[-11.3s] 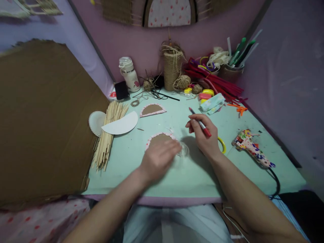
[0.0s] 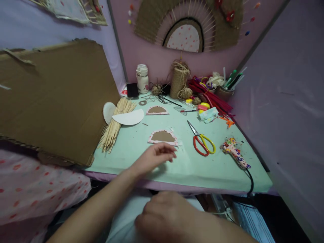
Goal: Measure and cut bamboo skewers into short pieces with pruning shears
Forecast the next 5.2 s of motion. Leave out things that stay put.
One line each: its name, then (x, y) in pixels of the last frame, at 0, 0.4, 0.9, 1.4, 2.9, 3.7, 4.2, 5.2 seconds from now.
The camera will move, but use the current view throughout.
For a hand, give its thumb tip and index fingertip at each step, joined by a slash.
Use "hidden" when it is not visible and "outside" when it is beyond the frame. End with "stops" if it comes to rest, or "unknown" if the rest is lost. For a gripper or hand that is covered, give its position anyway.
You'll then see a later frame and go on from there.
large cardboard semicircle with pink fabric edge: (163, 138) (163, 138) (164, 136) (168, 134) (167, 130) (154, 119) (159, 123) (176, 138)
scissors with red and yellow handles: (199, 138) (198, 136) (192, 121) stops
left hand: (175, 157)/(174, 153) (158, 144)/(157, 126) (158, 143)/(156, 126) (161, 141)/(160, 126) (162, 139)/(155, 125) (150, 126)/(143, 123) (156, 132)/(147, 123) (186, 145)/(182, 128)
right hand: (147, 236)/(145, 228) (205, 147)/(206, 144) (202, 123)/(198, 122) (179, 126)/(176, 131) (188, 123)/(180, 128) (180, 126)/(178, 130) (186, 129)/(184, 124) (176, 131)/(173, 129)

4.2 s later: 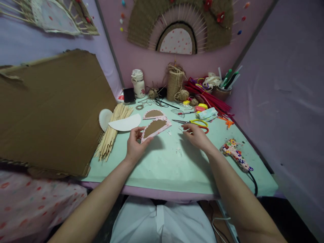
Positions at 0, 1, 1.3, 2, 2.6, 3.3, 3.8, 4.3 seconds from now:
large cardboard semicircle with pink fabric edge: (154, 128) (173, 143) (169, 144) (159, 145) stops
white half paper plate: (126, 124) (126, 124) (126, 124) (125, 124) (140, 107) (151, 106) stops
large tied bundle of bamboo skewers: (112, 132) (112, 132) (112, 132) (112, 132) (110, 127) (113, 127) (113, 126) (107, 123)
left hand: (152, 138)/(143, 129) (183, 150)/(177, 133) (186, 145)/(179, 140) (114, 135)/(112, 131) (105, 143)/(105, 139) (111, 138)/(109, 133) (105, 139)/(106, 131) (95, 131)/(101, 127)
right hand: (183, 133)/(181, 127) (173, 135)/(169, 133) unknown

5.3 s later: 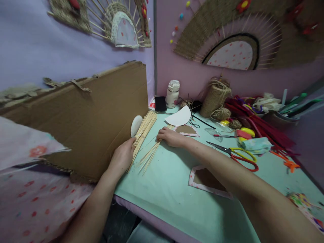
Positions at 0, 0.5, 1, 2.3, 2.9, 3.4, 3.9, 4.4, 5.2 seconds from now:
small bunch of bamboo skewers: (154, 148) (157, 148) (162, 139) (206, 118) (201, 116) (205, 128) (204, 119) (203, 121) (215, 130)
left hand: (132, 146)/(135, 138) (143, 148)/(141, 140) (154, 151)/(156, 149) (202, 144)/(200, 149) (202, 149)/(203, 148) (211, 157)/(208, 157) (202, 149)/(202, 149) (203, 148)/(203, 148) (212, 154)/(212, 156)
right hand: (163, 138)/(157, 141) (174, 144)/(165, 144) (212, 183)/(201, 176) (201, 127)/(196, 124) (195, 129)/(192, 129) (210, 132)/(203, 130) (202, 132)/(198, 127) (199, 129)/(196, 127) (218, 136)/(212, 133)

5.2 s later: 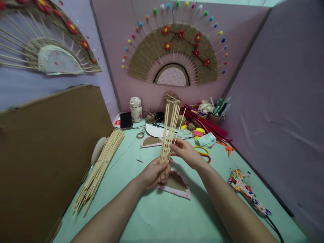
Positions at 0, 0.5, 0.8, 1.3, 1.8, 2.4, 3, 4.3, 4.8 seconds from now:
small bunch of bamboo skewers: (169, 138) (176, 139) (175, 141) (176, 141) (177, 141) (177, 142) (182, 144) (186, 147) (187, 147)
left hand: (169, 161)/(171, 163) (174, 163)/(176, 166) (173, 160)/(174, 164) (174, 161)/(174, 166) (175, 161)/(176, 166) (174, 161)/(175, 165) (176, 163)/(176, 168) (176, 163)/(177, 169) (176, 163)/(178, 171)
right hand: (169, 144)/(167, 142) (175, 149)/(176, 154) (176, 149)/(178, 155) (175, 149)/(177, 150) (175, 149)/(177, 154) (176, 149)/(178, 153) (175, 150)/(177, 154) (177, 154)/(180, 156) (174, 152)/(176, 156)

